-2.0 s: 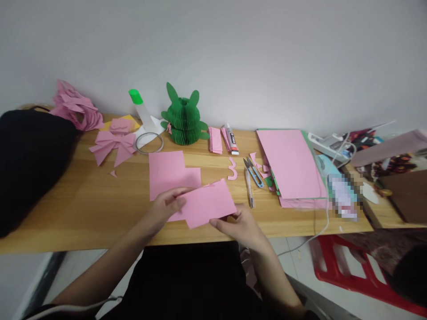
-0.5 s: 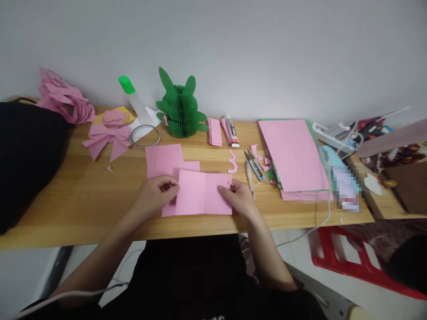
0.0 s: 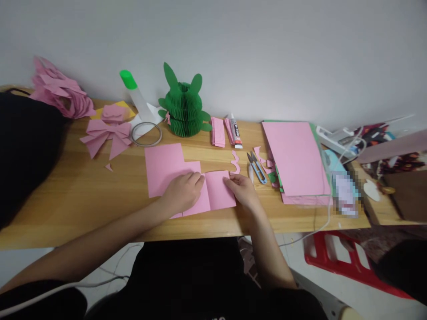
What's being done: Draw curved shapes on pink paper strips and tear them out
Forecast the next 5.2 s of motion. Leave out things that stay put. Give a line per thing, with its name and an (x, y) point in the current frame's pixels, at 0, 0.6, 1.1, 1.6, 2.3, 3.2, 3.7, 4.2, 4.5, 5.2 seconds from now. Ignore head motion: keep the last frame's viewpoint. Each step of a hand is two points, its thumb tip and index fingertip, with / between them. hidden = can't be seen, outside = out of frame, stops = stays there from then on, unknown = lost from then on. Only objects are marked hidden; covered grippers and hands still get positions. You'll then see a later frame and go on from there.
pink paper piece (strip): (221, 190) (219, 192) (221, 191) (221, 191) (224, 193) (234, 178) (216, 139) (197, 125) (222, 128) (229, 140)
pink paper half sheet: (197, 201) (196, 201) (197, 202) (185, 199) stops
left hand: (195, 185)/(203, 180) (196, 186)/(203, 176) (203, 189)/(204, 175) (205, 191)/(204, 175) (204, 191)/(202, 174) (201, 176)/(202, 172) (233, 169)/(234, 161) (223, 127)/(209, 121) (205, 140)/(195, 95) (225, 123)/(237, 120)
right hand: (221, 177)/(226, 185) (223, 182)/(226, 192) (222, 183)/(227, 189) (224, 187)/(230, 190) (226, 197)/(231, 197) (244, 186)/(241, 193) (224, 175)/(220, 163) (235, 150)/(235, 149) (256, 129)/(250, 134) (248, 171)/(251, 124)

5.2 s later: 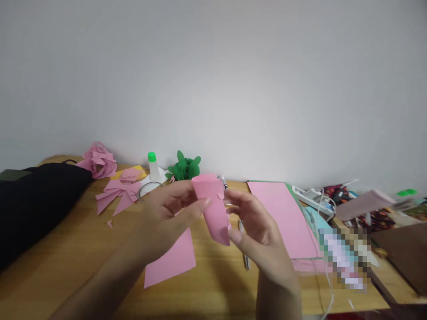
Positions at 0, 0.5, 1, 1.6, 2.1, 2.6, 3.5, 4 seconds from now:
pink paper piece (strip): (213, 207) (215, 225) (209, 223) (209, 223) (209, 223) (208, 219) (211, 211) (213, 211)
left hand: (211, 199)/(217, 197) (212, 201)/(215, 200) (210, 196)/(215, 196) (211, 198)/(214, 199) (211, 196)/(215, 197) (210, 192)/(212, 195) (219, 197)/(224, 190) (221, 201)/(223, 188)
right hand: (225, 226)/(226, 197) (223, 196)/(222, 198) (220, 197)/(220, 201) (219, 199)/(219, 199) (219, 199)/(219, 198) (216, 200)/(215, 198) (225, 186)/(224, 192) (225, 181)/(225, 189)

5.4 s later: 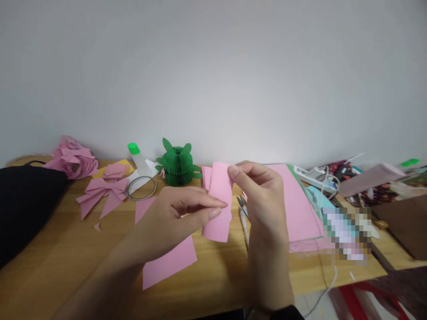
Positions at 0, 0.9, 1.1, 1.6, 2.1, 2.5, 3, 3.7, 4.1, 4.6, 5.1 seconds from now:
pink paper piece (strip): (220, 201) (216, 202) (220, 198) (225, 190) (225, 189) (228, 187) (233, 191) (213, 211) (215, 223) (217, 227) (219, 232)
left hand: (217, 207)/(231, 207) (214, 202)/(215, 165) (219, 205)/(214, 164) (221, 205)/(224, 193) (222, 204)/(226, 194) (222, 211)/(230, 189) (226, 212)/(237, 195) (200, 204)/(207, 216) (207, 213)/(215, 222) (210, 212)/(213, 225) (214, 218)/(218, 230)
right hand: (229, 168)/(232, 179) (228, 168)/(230, 178) (231, 166)/(234, 177) (237, 160)/(238, 173) (236, 159)/(238, 172) (238, 161)/(241, 171) (249, 161)/(250, 176) (230, 197)/(229, 198) (223, 213)/(221, 224) (223, 214)/(223, 224) (237, 215)/(244, 227)

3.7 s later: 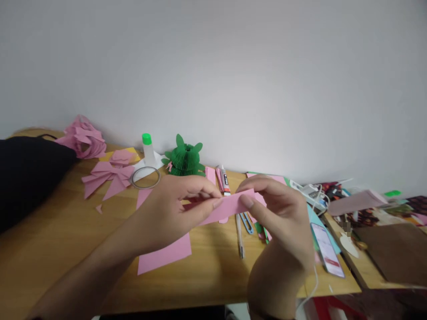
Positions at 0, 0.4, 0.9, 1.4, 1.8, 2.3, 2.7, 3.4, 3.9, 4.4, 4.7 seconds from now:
pink paper piece (strip): (227, 206) (229, 216) (229, 219) (230, 224) (227, 222) (232, 249) (240, 283) (208, 287) (201, 233) stops
left hand: (215, 199)/(219, 210) (219, 207)/(225, 217) (222, 207)/(223, 219) (224, 213)/(226, 224) (226, 213)/(222, 219) (239, 242)/(240, 249) (202, 285)/(199, 302) (208, 300)/(200, 288) (203, 244)/(197, 232) (189, 242)/(192, 242) (191, 246)/(195, 237)
right hand: (241, 196)/(242, 197) (234, 209)/(234, 218) (234, 210)/(234, 218) (246, 213)/(251, 223) (267, 207)/(268, 215) (256, 240)/(265, 259) (274, 289)/(288, 299) (223, 250)/(228, 252) (206, 238)/(208, 247) (223, 220)/(224, 218) (223, 214)/(224, 217)

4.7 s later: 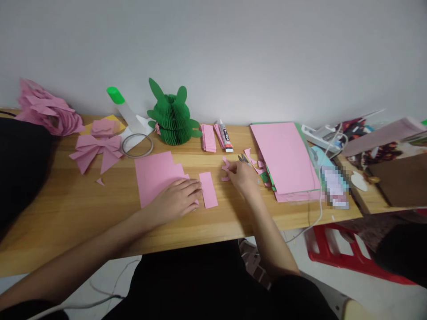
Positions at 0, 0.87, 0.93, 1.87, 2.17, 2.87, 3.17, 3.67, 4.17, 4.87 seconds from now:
wavy pink paper template: (226, 170) (206, 190) stops
right hand: (227, 171)/(228, 173) (209, 193)/(210, 192) (210, 193)/(210, 192) (209, 193)/(210, 193) (209, 193)/(210, 193) (209, 193)/(210, 193) (208, 193)/(210, 192) (206, 193)/(211, 192) (207, 199)/(212, 193) (211, 199)/(210, 191)

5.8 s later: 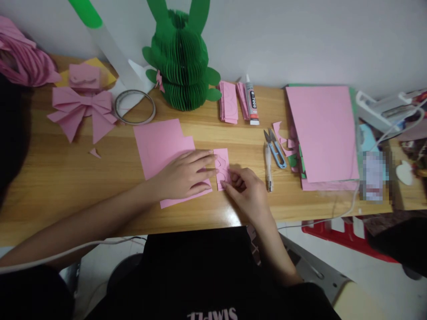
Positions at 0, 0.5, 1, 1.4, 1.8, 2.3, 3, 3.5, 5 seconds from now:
translucent white pen: (268, 168) (268, 168) (268, 168) (268, 168) (268, 168) (268, 168) (258, 172) (256, 171) (255, 170)
right hand: (225, 182)/(225, 172) (225, 182)/(226, 172) (225, 183)/(224, 166) (224, 182)/(220, 167) (225, 183)/(220, 168) (253, 165)/(253, 155) (239, 159)/(238, 152) (229, 162)/(232, 160) (227, 162)/(228, 160)

